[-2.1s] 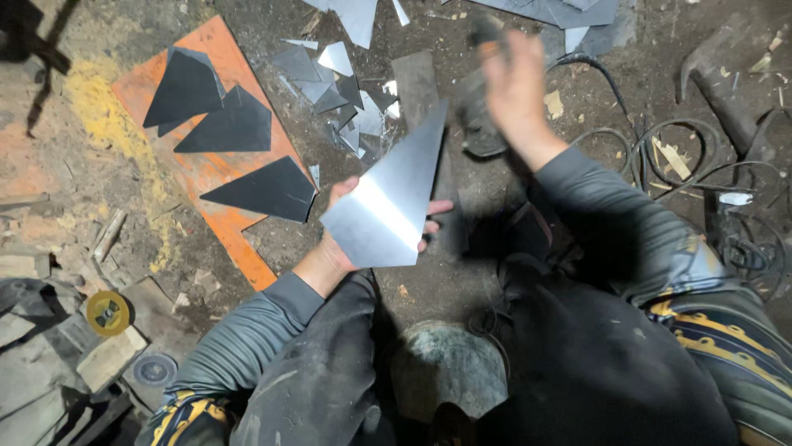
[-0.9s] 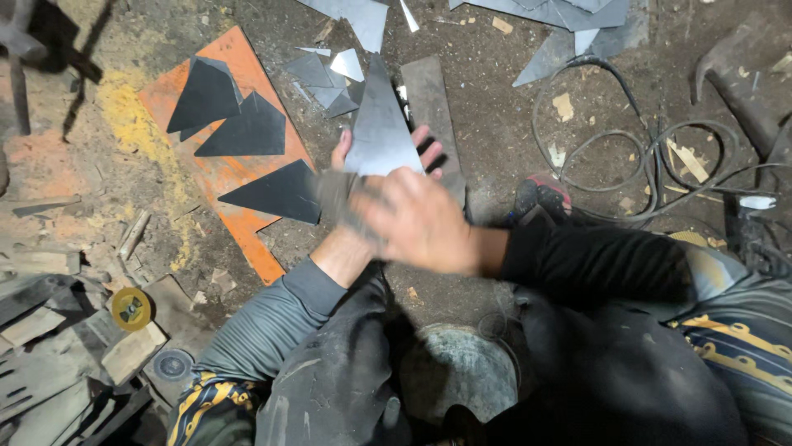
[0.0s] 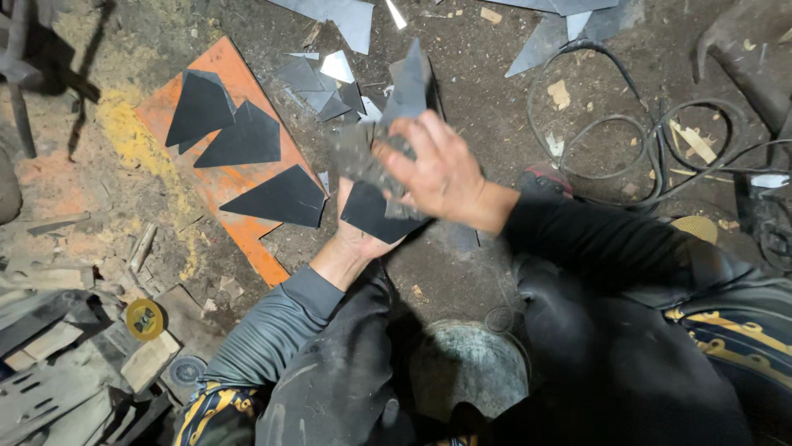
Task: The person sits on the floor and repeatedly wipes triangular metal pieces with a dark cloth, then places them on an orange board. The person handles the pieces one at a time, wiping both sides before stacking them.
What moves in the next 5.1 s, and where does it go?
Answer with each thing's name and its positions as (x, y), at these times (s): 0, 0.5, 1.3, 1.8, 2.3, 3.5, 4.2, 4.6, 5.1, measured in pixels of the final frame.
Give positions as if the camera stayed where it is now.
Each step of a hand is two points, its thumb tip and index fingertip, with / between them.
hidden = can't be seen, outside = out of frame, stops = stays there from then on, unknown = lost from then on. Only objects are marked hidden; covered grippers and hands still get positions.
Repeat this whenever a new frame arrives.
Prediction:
dark grey cloth: (365, 156) (511, 87) (486, 151) (462, 161) (400, 170) (387, 164) (375, 151) (367, 142) (384, 134)
triangular metal piece: (386, 192) (370, 213) (230, 218) (208, 212) stops
triangular metal piece: hidden hidden hidden hidden hidden (448, 79) (372, 152) (289, 178) (287, 176)
left hand: (350, 148)/(401, 145) (336, 186)/(410, 209) (266, 224)/(264, 229) (307, 217)/(320, 222) (378, 156)/(395, 148) (360, 179)/(354, 152) (304, 159)/(353, 106) (233, 165)/(275, 137) (247, 174)/(300, 148)
right hand: (383, 191)/(377, 146) (518, 15)/outside (485, 125)/(498, 115) (455, 161)/(467, 144) (439, 113)/(434, 115) (484, 102)/(486, 112) (410, 152)/(399, 157) (394, 176)/(387, 110) (399, 146)/(398, 112)

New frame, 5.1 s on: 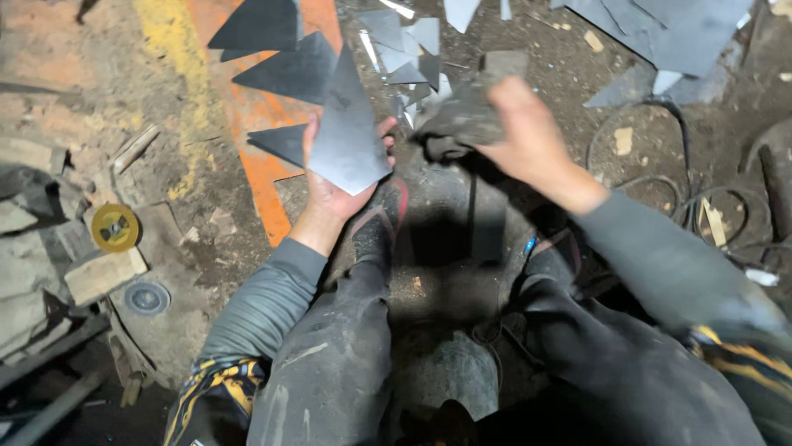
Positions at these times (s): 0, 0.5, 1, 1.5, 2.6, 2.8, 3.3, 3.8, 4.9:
dark grey cloth: (460, 121) (418, 146) (448, 103) (511, 52) (442, 115) (439, 122) (470, 67) (511, 40) (508, 163)
triangular metal piece: (346, 130) (417, 114) (423, 165) (448, 180) (455, 64) (459, 65) (447, 138) (462, 162) (274, 77)
left hand: (306, 112)/(371, 105) (386, 120)/(440, 115) (404, 119)/(454, 114) (439, 148)/(497, 147) (395, 99)/(455, 95) (401, 101)/(458, 105) (419, 113)/(474, 106) (438, 153)/(494, 138) (261, 95)/(267, 96)
right hand: (469, 139)/(485, 105) (416, 165)/(416, 121) (457, 130)/(457, 87) (516, 69)/(540, 29) (436, 151)/(450, 98) (436, 163)/(447, 111) (454, 116)/(480, 69) (503, 66)/(538, 31) (513, 153)/(524, 138)

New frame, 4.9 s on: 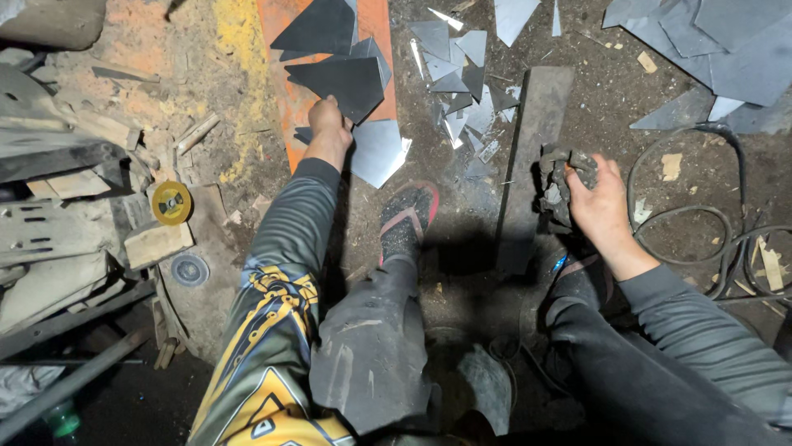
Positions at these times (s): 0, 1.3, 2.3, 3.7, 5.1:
dark grey cloth: (563, 183) (552, 190) (644, 171) (560, 191) (670, 100)
triangular metal piece: (343, 83) (345, 70) (353, 66) stops
triangular metal piece: hidden hidden (652, 5) (506, 100) (543, 157)
left hand: (330, 98)/(335, 100) (373, 93)/(331, 59) (641, 7)/(636, 23) (467, 64)/(542, 52) (516, 124)/(574, 142)
right hand: (569, 173)/(582, 160) (560, 173)/(580, 155) (668, 165)/(667, 153) (593, 134)/(587, 123) (654, 95)/(684, 75)

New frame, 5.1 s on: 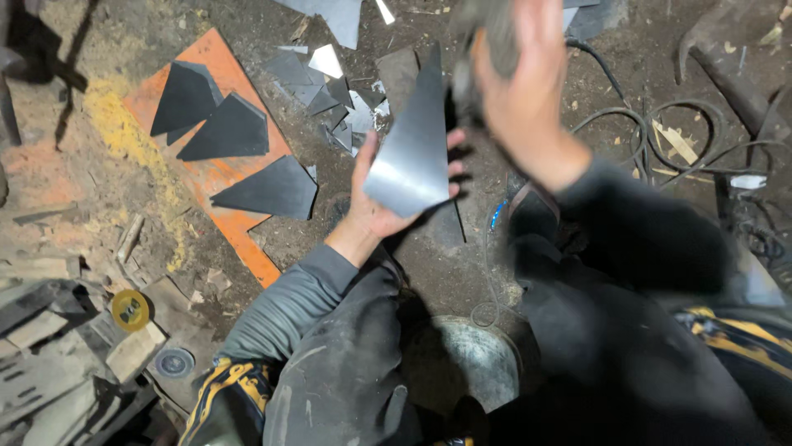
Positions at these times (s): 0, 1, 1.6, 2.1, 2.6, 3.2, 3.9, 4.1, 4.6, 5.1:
dark grey cloth: (483, 56) (449, 134) (383, 158) (384, 137) (389, 119) (508, 52) (487, 140) (486, 143) stops
triangular metal piece: (413, 146) (419, 116) (369, 79) (383, 67) (399, 141) (396, 175) (224, 138) (225, 137) (222, 133) (235, 117)
left hand: (372, 129)/(436, 121) (408, 123)/(408, 93) (335, 106)/(391, 71) (351, 125)/(409, 90) (353, 126)/(415, 111) (366, 174)/(423, 159) (236, 158)/(238, 157) (233, 156)/(236, 155) (242, 143)/(208, 142) (272, 139)/(219, 100)
right hand: (469, 57)/(480, 31) (458, 96)/(435, 102) (403, 188)/(390, 155) (403, 165)/(393, 138) (403, 146)/(403, 111) outside (504, 112)/(509, 95) (501, 114)/(505, 102) stops

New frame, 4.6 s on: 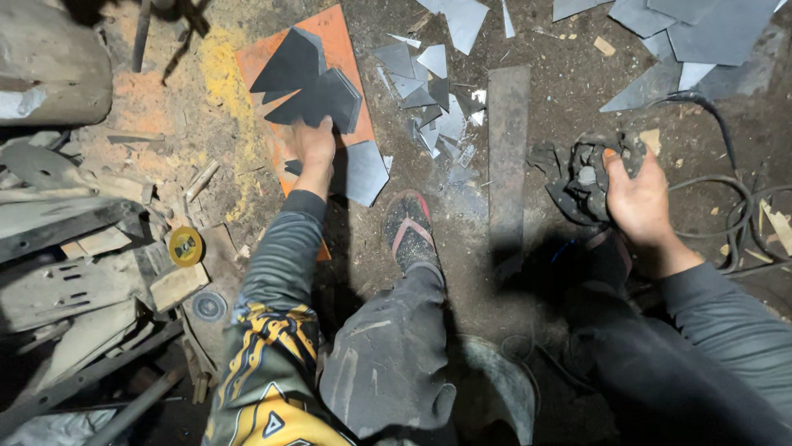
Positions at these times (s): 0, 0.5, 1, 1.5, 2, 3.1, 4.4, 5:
dark grey cloth: (584, 177) (584, 180) (582, 182) (586, 197) (621, 174) (604, 209) (474, 164) (481, 156)
triangular metal piece: (322, 102) (339, 90) (345, 89) (337, 102) stops
triangular metal piece: hidden hidden hidden hidden hidden outside (500, 89) (507, 90)
left hand: (331, 115)/(300, 106) (361, 118)/(324, 69) (363, 111)/(328, 64) (363, 102)/(322, 57) (484, 36)/(472, 8) (662, 17)/(647, 26) (453, 109)/(511, 93) (450, 125)/(496, 109)
right hand: (610, 156)/(613, 145) (605, 157)/(616, 145) (605, 161)/(612, 152) (611, 167)/(622, 153) (644, 151)/(634, 144) (603, 252)/(633, 219) (481, 179)/(479, 134) (484, 174)/(493, 132)

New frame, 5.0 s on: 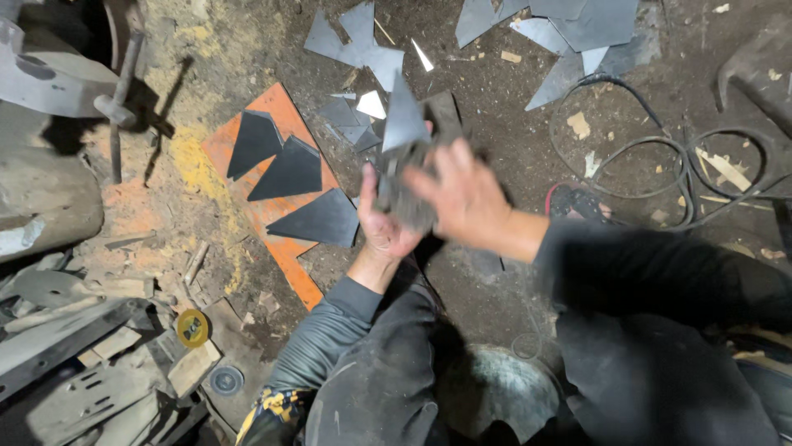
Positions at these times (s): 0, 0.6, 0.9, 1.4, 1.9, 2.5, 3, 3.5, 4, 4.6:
dark grey cloth: (406, 186) (485, 155) (441, 162) (411, 153) (443, 58) (520, 160) (516, 156) (539, 156) (559, 144) (560, 124)
triangular metal piece: (403, 126) (433, 136) (410, 130) (407, 168) (436, 187) (244, 150) (235, 146) (262, 135) stops
triangular metal piece: hidden hidden hidden hidden hidden hidden hidden hidden outside (513, 76)
left hand: (372, 166)/(410, 142) (405, 155)/(408, 121) (401, 157)/(419, 143) (381, 153)/(419, 128) (404, 189)/(459, 171) (248, 173)/(250, 165) (234, 168)/(236, 169) (330, 69)/(320, 67) outside/(526, 13) (484, 97)/(483, 93)
right hand: (415, 200)/(408, 163) (492, 120)/(465, 135) (445, 152)/(438, 140) (405, 196)/(410, 139) (452, 74)/(471, 33) (521, 140)/(527, 127) (520, 146)/(526, 134) (546, 137)/(554, 120) (566, 130)/(572, 121) (588, 99)/(562, 101)

